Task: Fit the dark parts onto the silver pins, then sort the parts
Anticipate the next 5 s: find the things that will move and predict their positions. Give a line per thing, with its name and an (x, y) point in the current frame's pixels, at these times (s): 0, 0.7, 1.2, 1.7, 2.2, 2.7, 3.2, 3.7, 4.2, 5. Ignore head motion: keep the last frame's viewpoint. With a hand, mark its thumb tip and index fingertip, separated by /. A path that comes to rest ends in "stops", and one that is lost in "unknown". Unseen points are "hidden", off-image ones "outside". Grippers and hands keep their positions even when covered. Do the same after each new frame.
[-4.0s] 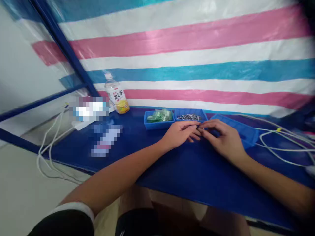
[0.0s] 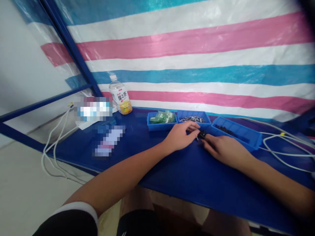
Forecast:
small dark part: hidden hidden (199, 134) (207, 133) (207, 132) (203, 132) stops
left hand: (198, 133)/(201, 129) (197, 142)/(202, 136) (196, 135)/(201, 132) (204, 138)/(209, 136) (204, 134)/(210, 129) (201, 132)/(202, 123) (201, 136)/(207, 126) (204, 132)/(205, 129) (201, 134)/(202, 132) (202, 136)/(201, 131)
right hand: (202, 143)/(207, 146) (204, 146)/(200, 145) (206, 143)/(197, 138) (208, 135)/(208, 130) (209, 135)/(212, 127) (207, 135)/(206, 134) (205, 138)/(207, 135) (209, 136)/(207, 131) (206, 138)/(204, 136) (205, 136)/(205, 136)

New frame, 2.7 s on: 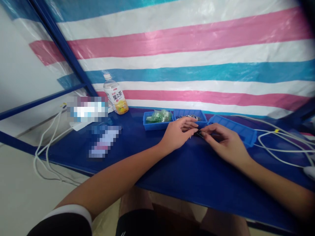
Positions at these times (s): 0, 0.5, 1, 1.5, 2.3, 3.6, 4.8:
left hand: (197, 131)/(198, 121) (197, 134)/(203, 124) (199, 130)/(201, 127) (197, 133)/(198, 131) (198, 134)/(197, 130) (191, 122)/(193, 120) (198, 132)/(204, 129)
right hand: (203, 134)/(202, 133) (201, 136)/(203, 133) (205, 135)/(203, 130) (202, 136)/(200, 134) (201, 134)/(201, 134) (198, 139)/(189, 136) (203, 135)/(201, 134)

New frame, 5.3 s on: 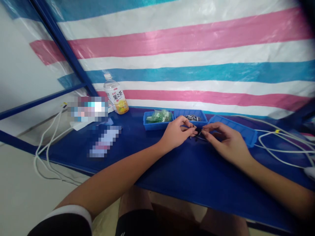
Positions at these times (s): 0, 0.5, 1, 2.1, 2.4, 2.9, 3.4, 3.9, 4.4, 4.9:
left hand: (196, 129)/(188, 127) (199, 134)/(194, 130) (200, 131)/(199, 126) (196, 135)/(196, 130) (199, 133)/(197, 129) (202, 133)/(200, 131) (202, 134)/(201, 131) (197, 136)/(196, 132) (191, 138)/(195, 137) (187, 135)/(194, 132)
right hand: (204, 132)/(203, 130) (201, 136)/(201, 134) (204, 137)/(201, 130) (201, 135)/(200, 130) (200, 136)/(199, 137) (198, 140)/(199, 145) (198, 141)/(204, 149) (215, 121)/(208, 129) (202, 133)/(206, 144) (201, 134)/(203, 142)

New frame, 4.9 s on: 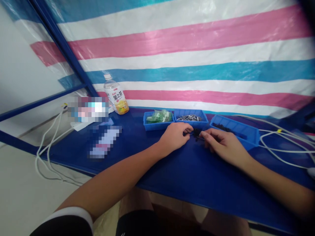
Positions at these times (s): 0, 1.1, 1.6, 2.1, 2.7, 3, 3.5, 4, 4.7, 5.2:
left hand: (187, 135)/(194, 132) (202, 138)/(202, 128) (200, 132)/(203, 130) (200, 136)/(201, 129) (199, 137)/(195, 129) (199, 135)/(199, 132) (200, 137)/(202, 132) (200, 133)/(201, 128) (198, 136)/(195, 132) (202, 135)/(198, 127)
right hand: (202, 134)/(204, 142) (201, 140)/(203, 133) (205, 136)/(203, 135) (203, 137)/(199, 136) (205, 135)/(202, 131) (204, 135)/(201, 134) (202, 138)/(203, 137) (205, 136)/(203, 132) (203, 136)/(202, 129) (201, 136)/(200, 137)

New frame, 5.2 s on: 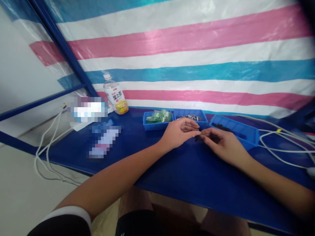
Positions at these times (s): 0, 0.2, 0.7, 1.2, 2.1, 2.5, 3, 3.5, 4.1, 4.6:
small dark part: (201, 132) (204, 130) (214, 124) hidden hidden hidden hidden hidden hidden hidden
left hand: (202, 135)/(197, 127) (200, 135)/(198, 123) (195, 136)/(197, 134) (192, 135)/(193, 135) (192, 131)/(196, 130) (196, 133)/(201, 127) (195, 133)/(194, 129) (194, 133)/(194, 126) (197, 136)/(195, 123) (197, 132)/(200, 128)
right hand: (201, 136)/(200, 137) (205, 130)/(206, 133) (218, 123)/(213, 134) (196, 144)/(189, 138) (198, 136)/(193, 135) (202, 134)/(197, 133) (201, 133)/(199, 130) (200, 133)/(198, 134) (199, 137)/(200, 135) (201, 133)/(199, 132)

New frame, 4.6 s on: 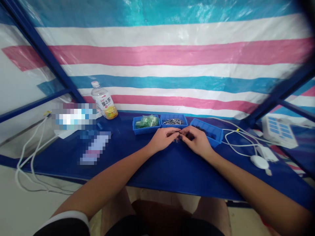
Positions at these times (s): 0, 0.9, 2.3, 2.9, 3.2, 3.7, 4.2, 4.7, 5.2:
left hand: (179, 135)/(181, 131) (177, 135)/(175, 130) (180, 146)/(180, 147) (175, 140)/(175, 141) (175, 139)/(176, 140) (176, 139)/(177, 138) (175, 137)/(178, 133) stops
right hand: (182, 136)/(181, 135) (180, 136)/(179, 135) (182, 136)/(181, 143) (181, 138)/(179, 137) (181, 141)/(176, 139) (184, 144)/(176, 135) (185, 145)/(177, 135) (183, 144)/(177, 135) (181, 143)/(175, 141)

